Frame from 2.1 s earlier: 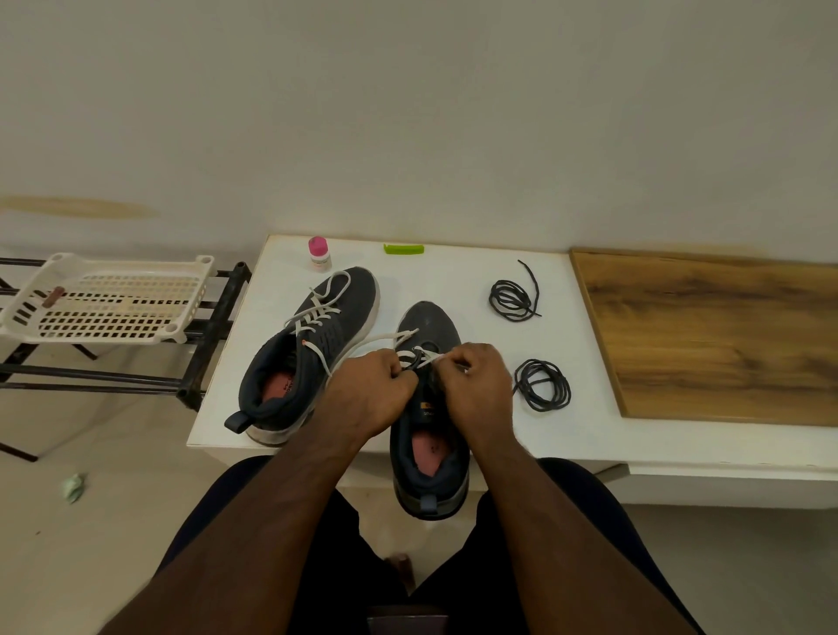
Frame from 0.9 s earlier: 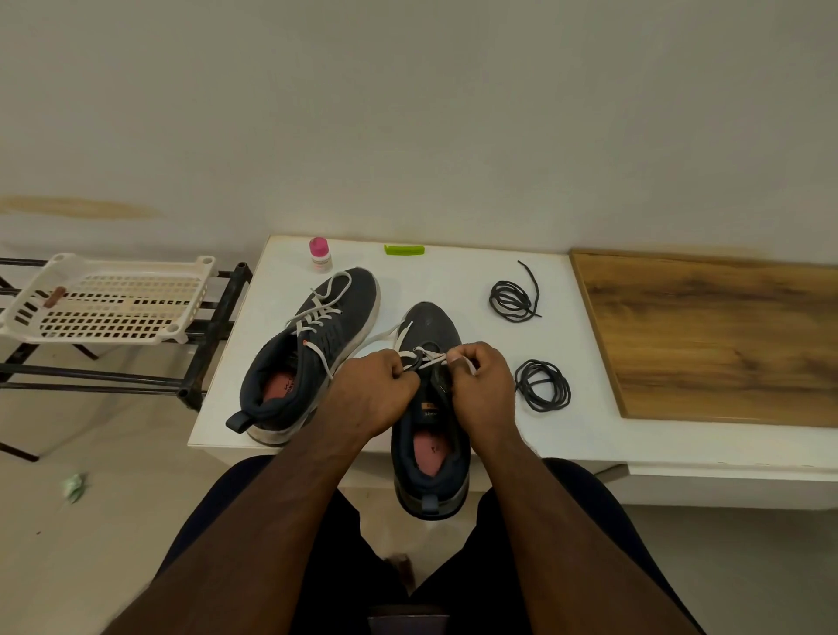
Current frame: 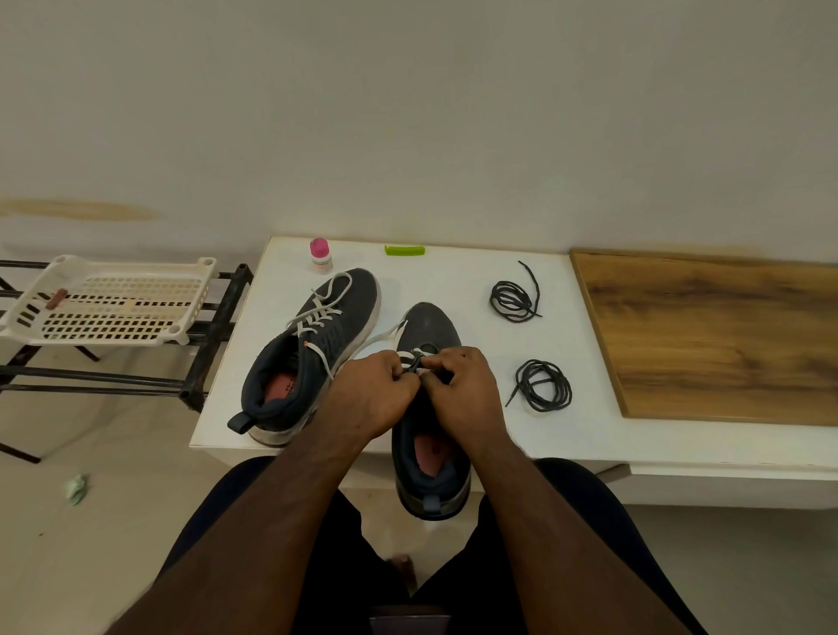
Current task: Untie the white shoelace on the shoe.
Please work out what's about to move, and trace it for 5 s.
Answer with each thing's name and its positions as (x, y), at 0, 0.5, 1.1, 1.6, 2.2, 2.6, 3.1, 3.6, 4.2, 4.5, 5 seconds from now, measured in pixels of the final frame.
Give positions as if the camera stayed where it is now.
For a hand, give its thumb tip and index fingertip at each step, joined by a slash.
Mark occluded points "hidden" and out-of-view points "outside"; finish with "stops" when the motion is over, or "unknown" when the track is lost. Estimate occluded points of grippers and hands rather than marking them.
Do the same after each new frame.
white shoelace: (416, 357) (420, 359) (428, 357) (418, 361) (425, 358) (433, 355) (431, 357) (434, 369) (429, 360) stops
left hand: (409, 371)/(396, 386) (409, 370)/(397, 386) (409, 370)/(399, 385) (409, 373)/(397, 386) (408, 371)/(397, 385) (406, 376)/(393, 387) (403, 388)/(396, 382) (419, 387)/(433, 352) (409, 347)/(414, 349) (423, 353)/(428, 348) (402, 328)/(407, 337)
right hand: (422, 372)/(417, 365) (429, 369)/(423, 378) (448, 355)/(451, 375) (424, 374)/(419, 370) (448, 358)/(441, 363) (469, 353)/(489, 328) (451, 384)/(457, 364) (454, 395)/(460, 388) (453, 376)/(462, 384) stops

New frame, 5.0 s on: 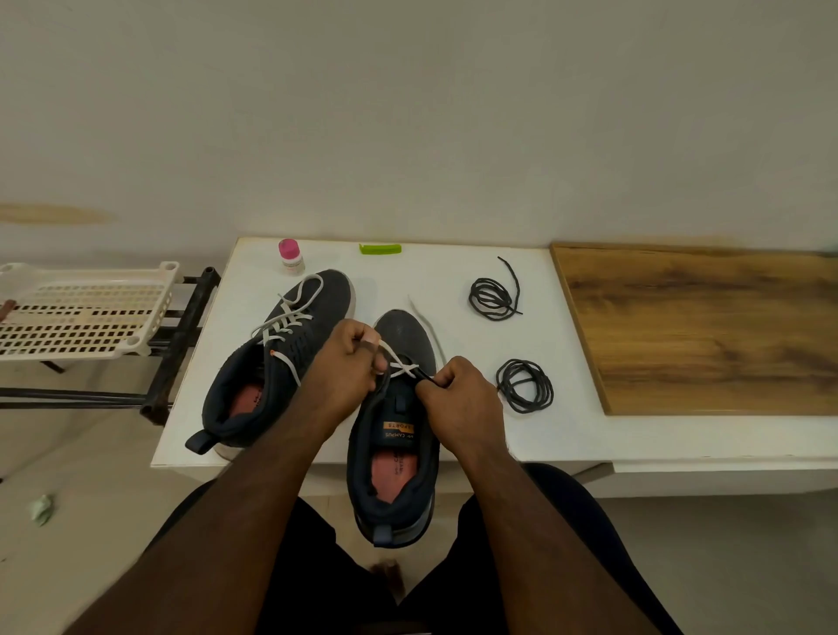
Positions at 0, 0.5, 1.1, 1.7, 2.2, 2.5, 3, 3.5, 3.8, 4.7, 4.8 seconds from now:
left hand: (374, 334)/(380, 342) (366, 332)/(370, 344) (396, 368)/(393, 368) (360, 342)/(367, 343) (373, 353)/(380, 356) (398, 377)/(397, 360) (385, 368)/(386, 340) (357, 344)/(359, 338) (397, 374)/(399, 369) (375, 359)/(377, 343) (397, 378)/(398, 359)

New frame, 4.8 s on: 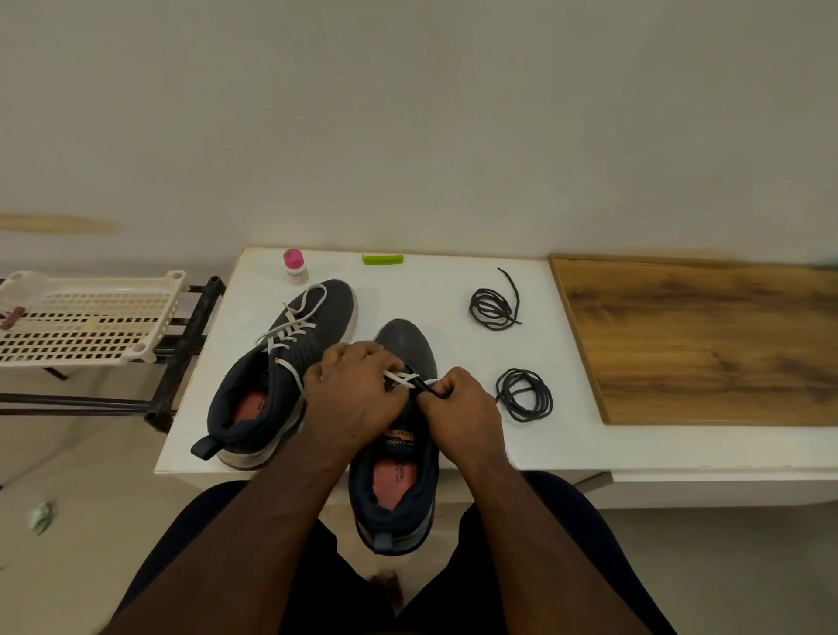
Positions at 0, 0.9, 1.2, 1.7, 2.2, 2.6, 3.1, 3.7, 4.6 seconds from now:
left hand: (399, 386)/(400, 367) (378, 361)/(384, 361) (392, 352)/(376, 336) (384, 386)/(383, 392) (381, 375)/(376, 393) stops
right hand: (424, 396)/(435, 399) (430, 400)/(435, 397) (431, 393)/(437, 397) (424, 383)/(416, 364) (422, 371)/(417, 370) (433, 371)/(425, 370) (429, 366)/(428, 366) (400, 383)/(399, 375) (407, 377)/(407, 380)

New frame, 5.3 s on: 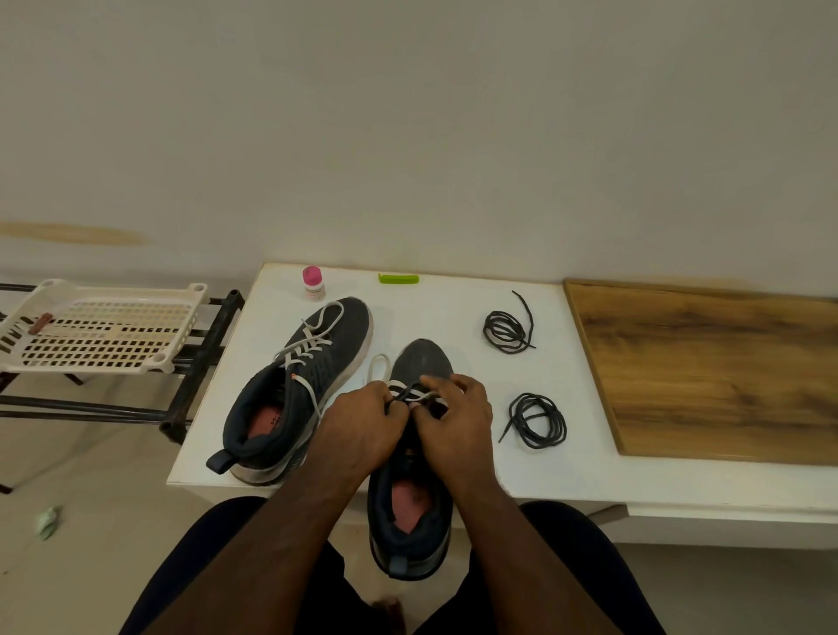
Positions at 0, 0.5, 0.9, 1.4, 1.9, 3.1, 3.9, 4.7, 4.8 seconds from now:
dark grey sneaker: (412, 458) (411, 458) (412, 458) (414, 456) (414, 457) (418, 445) stops
white shoelace: (411, 395) (411, 396) (411, 395) (433, 393) (433, 396) (431, 383) (451, 379) stops
left hand: (396, 395)/(389, 410) (395, 396)/(389, 412) (394, 396)/(387, 414) (392, 398)/(384, 413) (395, 400)/(397, 393) (435, 415)/(436, 396) (428, 417)/(431, 389) stops
right hand: (422, 405)/(421, 385) (424, 402)/(414, 401) (433, 396)/(425, 403) (457, 388)/(452, 379) (443, 405)/(437, 408) (437, 387)/(435, 382) (466, 371)/(459, 374) (452, 375)/(444, 377) (446, 378)/(441, 380)

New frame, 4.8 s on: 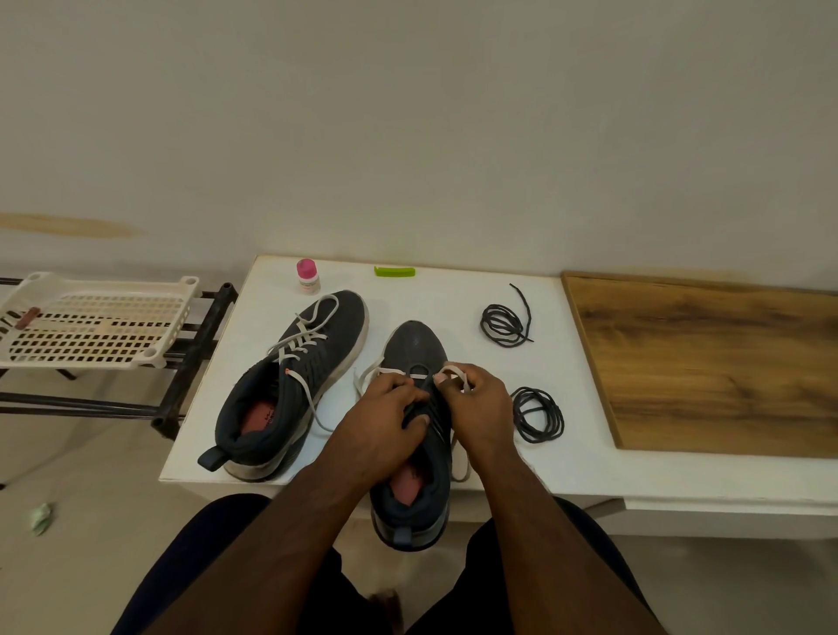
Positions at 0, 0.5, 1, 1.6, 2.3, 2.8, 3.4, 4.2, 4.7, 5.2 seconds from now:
white shoelace: (443, 373) (444, 373) (454, 371) (450, 369) (458, 369) (461, 364) (463, 366) (463, 365) (462, 360) (468, 371)
right hand: (443, 372)/(438, 374) (443, 371)/(436, 370) (463, 366)/(456, 366) (436, 374)/(435, 381) (440, 372)/(439, 386) (441, 371)/(435, 365) (448, 361)/(446, 356) (438, 369)/(437, 370) (442, 358)/(438, 357) (450, 374)/(452, 388)

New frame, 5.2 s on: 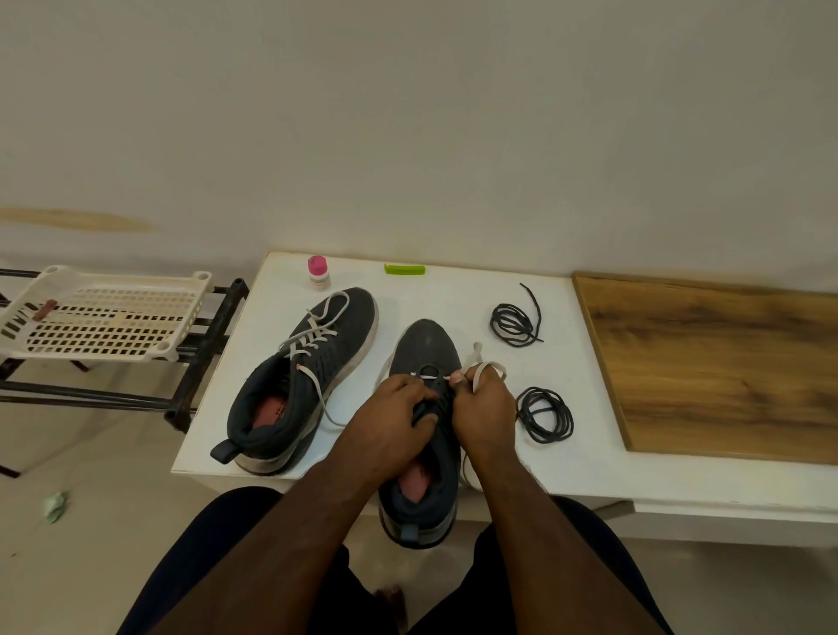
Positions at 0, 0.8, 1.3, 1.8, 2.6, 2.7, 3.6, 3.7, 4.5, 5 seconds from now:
dark grey sneaker: (424, 436) (425, 436) (428, 442) (423, 455) stops
white shoelace: (478, 371) (470, 366) (462, 364) (442, 395) (459, 417) (458, 419) (478, 429) (473, 415) (450, 423) (442, 407)
left hand: (432, 413)/(439, 389) (433, 412)/(438, 387) (450, 387)/(458, 375) (424, 333)/(436, 338) (450, 363)/(490, 328) (433, 349)/(448, 367) (467, 378)/(476, 394) (427, 364)/(430, 391) (430, 381)/(437, 388) (401, 346)/(412, 348)
right hand: (459, 373)/(461, 387) (448, 376)/(433, 354) (446, 343)/(421, 334) (469, 387)/(482, 336) (471, 348)/(469, 346) (471, 349)/(478, 345) (476, 372)/(464, 396) (473, 393)/(451, 413) (467, 412)/(443, 425) (456, 418)/(419, 432)

